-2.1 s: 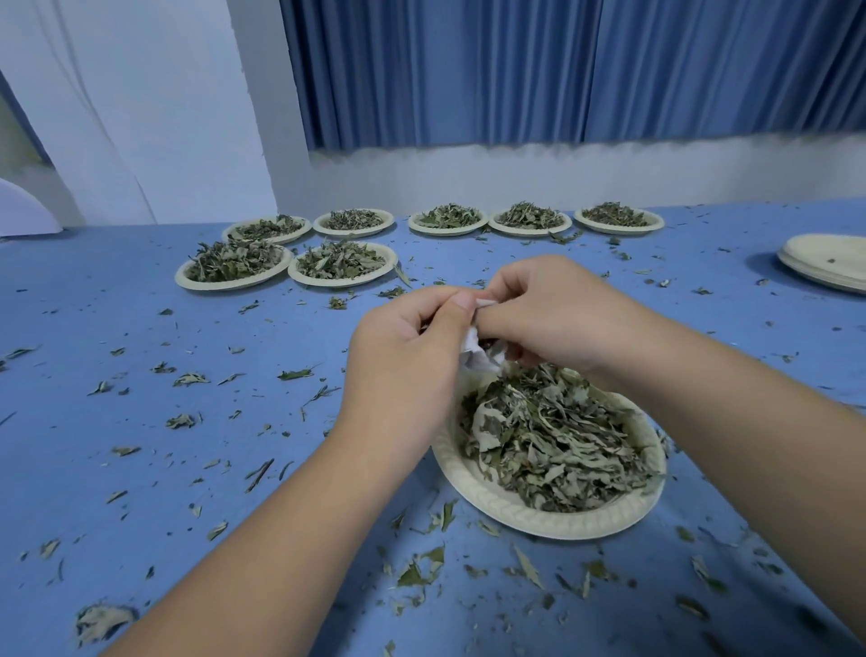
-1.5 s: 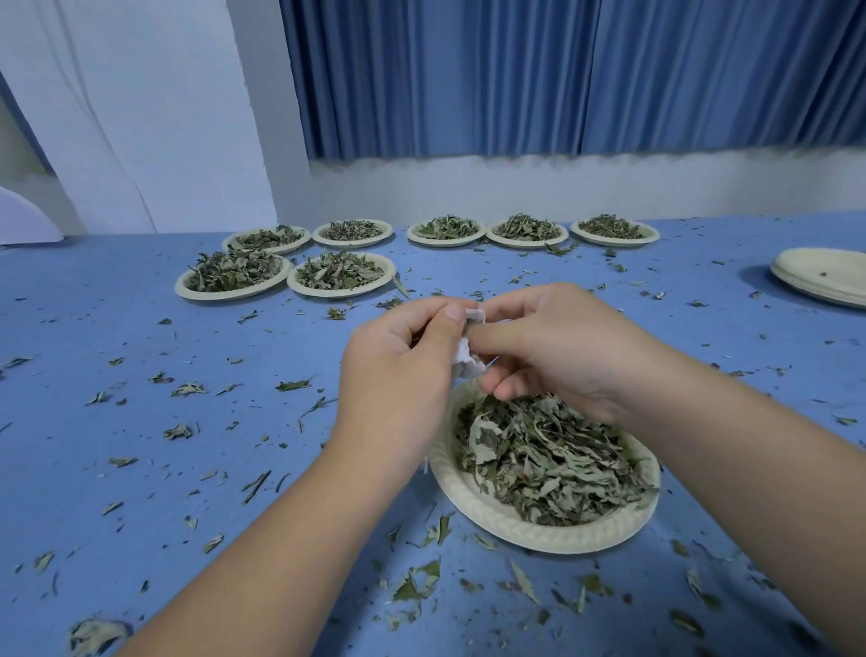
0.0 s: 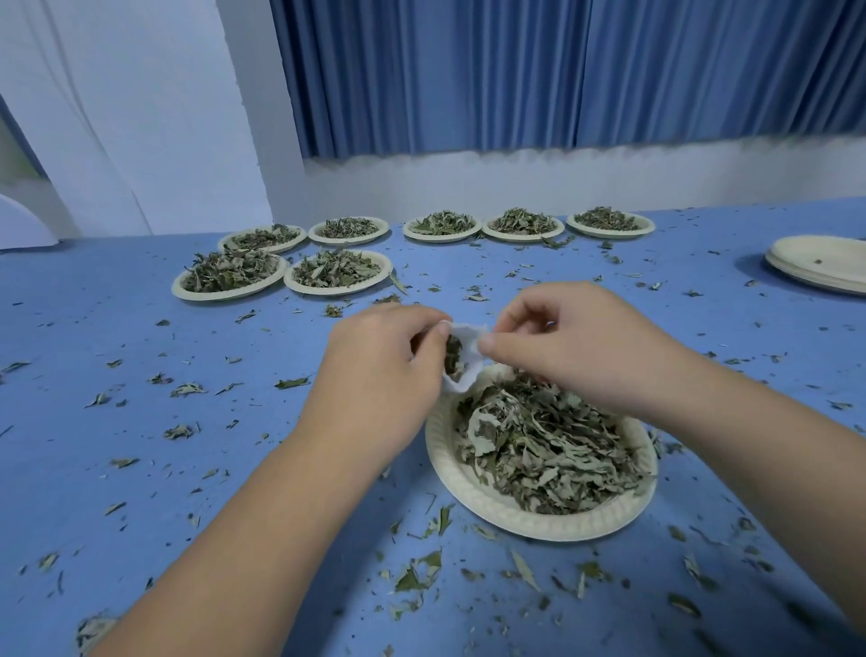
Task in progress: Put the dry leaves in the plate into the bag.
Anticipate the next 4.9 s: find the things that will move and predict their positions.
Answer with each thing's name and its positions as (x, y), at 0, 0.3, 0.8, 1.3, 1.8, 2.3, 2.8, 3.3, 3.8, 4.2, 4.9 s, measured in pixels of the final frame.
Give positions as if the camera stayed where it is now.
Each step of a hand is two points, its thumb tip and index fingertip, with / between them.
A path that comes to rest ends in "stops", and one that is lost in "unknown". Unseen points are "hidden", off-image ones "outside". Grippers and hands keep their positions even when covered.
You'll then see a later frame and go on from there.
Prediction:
small white fabric pouch: (463, 358) (446, 337) (463, 348) (460, 350) (475, 357) (488, 378) (479, 387) (482, 385) (479, 380) (490, 375) (474, 368)
handful of dry leaves: (566, 456) (566, 456) (562, 457) (568, 453) (578, 394) (508, 366) (508, 361) (518, 366) (516, 360) (509, 350) (510, 352)
left hand: (439, 316)/(453, 326) (417, 299)/(435, 308) (436, 313)/(451, 319) (435, 316)/(447, 319) (451, 324)/(464, 321) (473, 334)/(491, 342) (473, 332)/(506, 345) (476, 326)/(503, 345) (474, 323)/(502, 335) (483, 322)/(513, 342) (457, 321)/(484, 328)
right hand: (474, 340)/(497, 348) (556, 500)/(512, 389) (516, 481)/(513, 444) (525, 462)/(541, 458) (559, 399)/(545, 375) (510, 366)/(532, 387) (470, 375)/(474, 344) (492, 366)/(472, 342) (492, 361)/(472, 343) (492, 366)/(504, 354) (493, 389)/(494, 324)

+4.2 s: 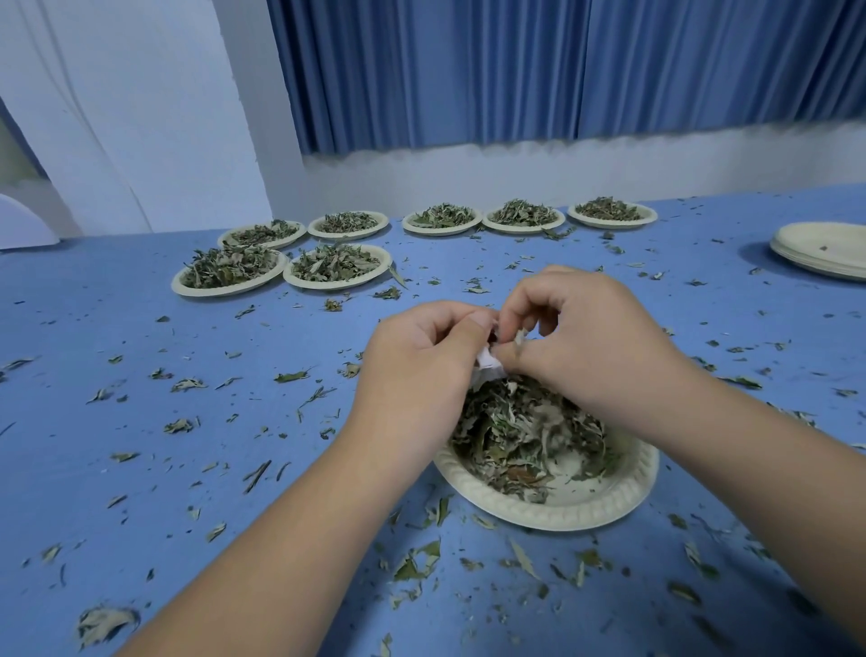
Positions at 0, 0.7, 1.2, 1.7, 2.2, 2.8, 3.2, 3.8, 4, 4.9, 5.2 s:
small white fabric pouch: (487, 364) (472, 358) (472, 362) (487, 364) (486, 362) (473, 351) (481, 347) (439, 319) (420, 306) (445, 330) (456, 340)
handful of dry leaves: (506, 339) (507, 341) (505, 333) (508, 336) (492, 331) (481, 324) hidden hidden hidden hidden hidden
handful of dry leaves: hidden hidden hidden hidden hidden hidden hidden (513, 435) (513, 435) (493, 456) (527, 424)
left hand: (480, 311)/(511, 331) (454, 311)/(482, 317) (461, 306)/(488, 317) (478, 321)/(505, 331) (474, 311)/(502, 321) (459, 303)/(487, 311) (469, 300)/(499, 308) (402, 268)/(432, 276) (381, 257)/(410, 263) (413, 282)/(438, 291) (433, 294)/(458, 302)
right hand: (490, 356)/(501, 343) (490, 378)/(492, 313) (493, 355)/(501, 321) (491, 349)/(489, 334) (492, 336)/(486, 334) (471, 342)/(494, 290) (466, 352)/(467, 341) (506, 395)/(478, 343) (508, 499)/(436, 379) (481, 450)/(459, 451) (513, 426)/(477, 426)

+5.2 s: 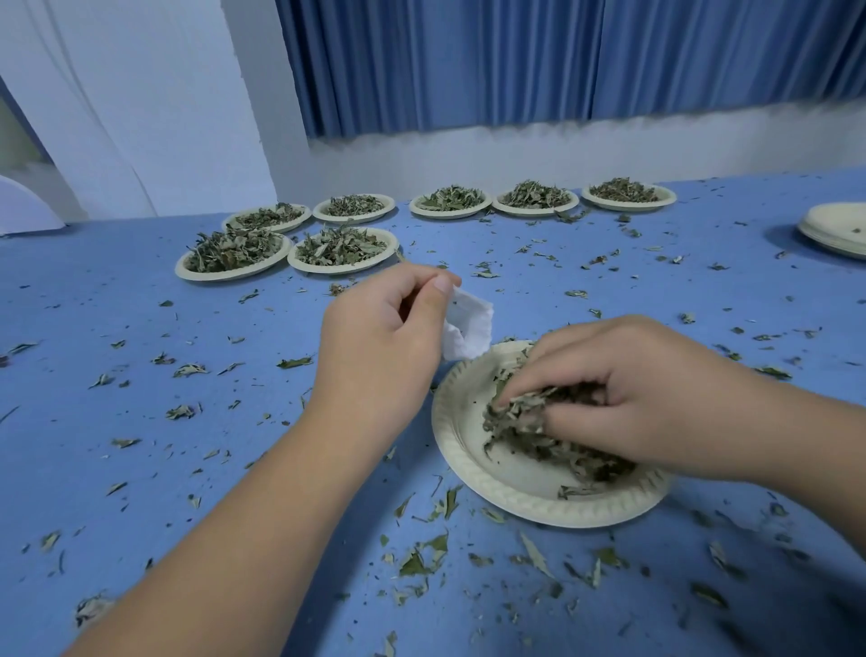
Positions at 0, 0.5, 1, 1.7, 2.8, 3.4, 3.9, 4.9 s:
small white fabric pouch: (465, 325) (505, 367) (509, 371) (498, 360) (504, 350) (475, 322) (482, 335) (483, 336)
handful of dry leaves: (541, 415) (538, 350) (535, 342) (525, 341) (525, 342) (511, 331) (506, 313) (493, 307)
left hand: (442, 275)/(467, 284) (496, 305)/(513, 318) (508, 306)/(543, 325) (496, 293)/(524, 307) (494, 288)/(527, 300) (464, 274)/(499, 286) (458, 273)/(488, 278) (465, 277)/(496, 282)
right hand: (526, 417)/(487, 416) (517, 351)/(518, 366) (506, 352)/(494, 333) (519, 364)/(490, 319) (495, 330)/(516, 281) (464, 298)/(469, 300) (491, 334)/(502, 296) (485, 326)/(468, 289)

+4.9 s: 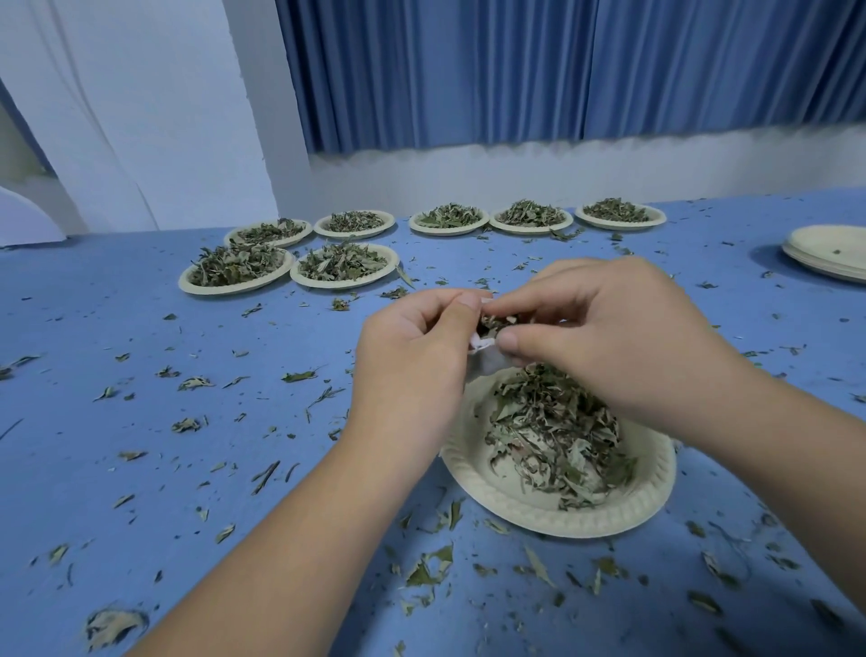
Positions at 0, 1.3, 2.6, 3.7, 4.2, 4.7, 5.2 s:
small white fabric pouch: (486, 352) (495, 340) (446, 319) (456, 318) (482, 346) (487, 349) (495, 370)
handful of dry leaves: hidden (559, 434) (559, 434) (520, 440) (552, 431) (568, 364) (531, 359)
left hand: (469, 295)/(499, 301) (486, 294)/(518, 296) (407, 268)/(439, 271) (422, 272)/(453, 276) (456, 300)/(477, 300) (466, 305)/(482, 305) (491, 318)/(510, 324)
right hand: (489, 342)/(473, 308) (488, 329)/(484, 314) (542, 490)/(491, 403) (515, 448)/(500, 430) (543, 428)/(533, 434) (568, 366)/(548, 354) (546, 350)/(578, 368)

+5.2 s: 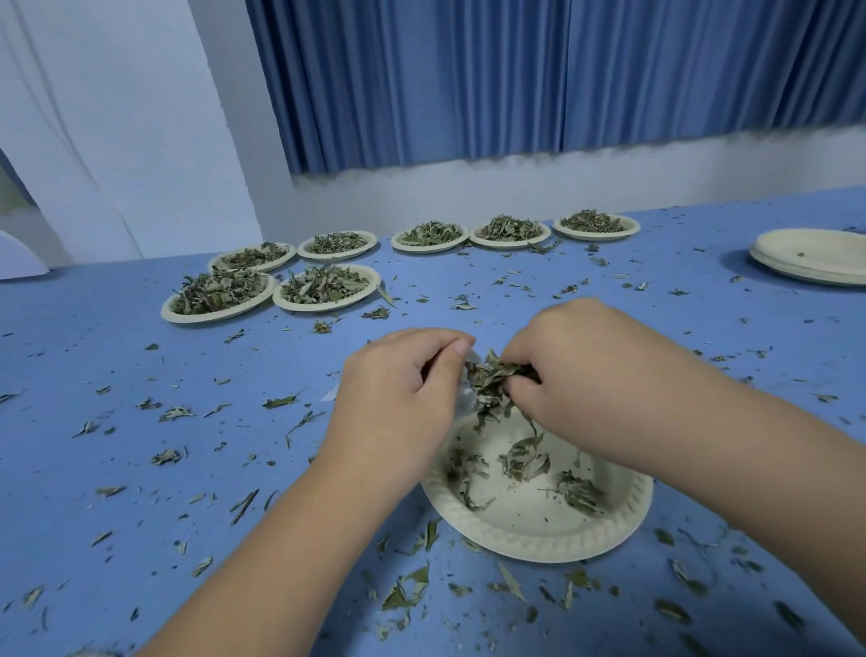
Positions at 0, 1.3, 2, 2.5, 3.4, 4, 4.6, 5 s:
handful of dry leaves: (494, 379) (489, 380) (497, 371) (494, 369) (488, 360) (469, 365) (486, 375) (488, 362)
left hand: (459, 338)/(478, 344) (470, 337)/(503, 349) (460, 325)/(488, 332) (466, 331)/(500, 338) (467, 328)/(500, 338) (454, 320)/(482, 326) (462, 319)/(488, 326) (467, 325)/(500, 334)
right hand: (514, 367)/(543, 384) (467, 364)/(470, 378) (493, 379)/(483, 379) (477, 367)/(478, 358) (486, 361)/(472, 352) (471, 370)/(462, 373) (484, 375)/(455, 351) (466, 370)/(491, 336)

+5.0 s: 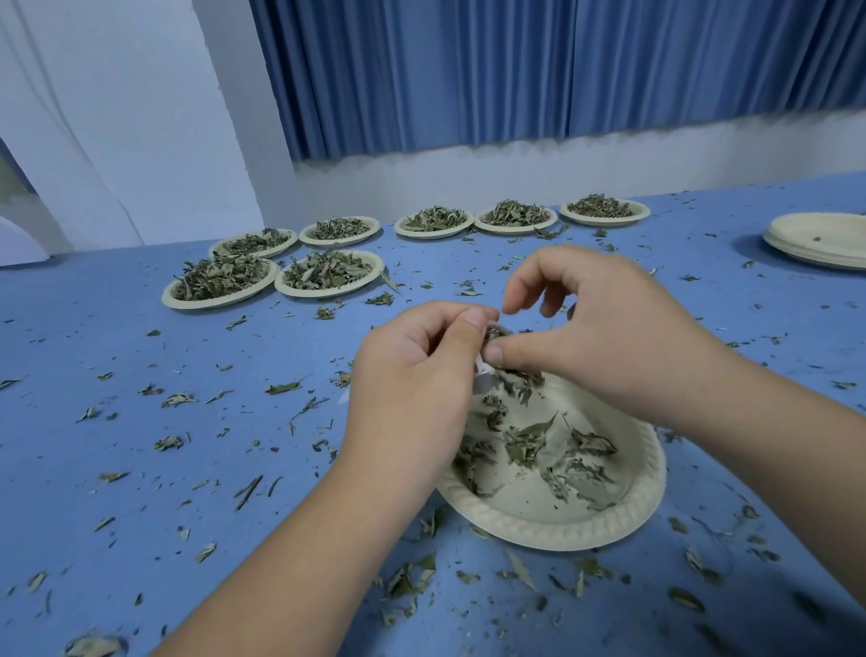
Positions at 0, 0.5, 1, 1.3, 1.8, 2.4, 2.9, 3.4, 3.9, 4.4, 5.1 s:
small white fabric pouch: (483, 373) (486, 366) (475, 364) (484, 369) (480, 363) (486, 355) (485, 364) (469, 344) (481, 354) (479, 341) (477, 344)
handful of dry leaves: (499, 344) (512, 327) (492, 336) (491, 337) (486, 337) (500, 338) (487, 334) (474, 331) (473, 327) hidden hidden
left hand: (475, 307)/(510, 317) (473, 302)/(502, 310) (460, 296)/(492, 304) (472, 301)/(503, 310) (465, 298)/(499, 309) (467, 292)/(503, 298) (471, 307)/(508, 323) (430, 287)/(467, 302) (454, 296)/(491, 306) (455, 292)/(492, 305) (447, 290)/(483, 309)
right hand: (474, 354)/(500, 319) (477, 341)/(506, 323) (488, 372)/(461, 314) (494, 338)/(486, 327) (485, 350)/(485, 329) (486, 337)/(456, 347) (477, 343)/(476, 339) (476, 382)/(454, 301) (474, 342)/(472, 339) (447, 343)/(445, 335) (454, 338)/(448, 333)

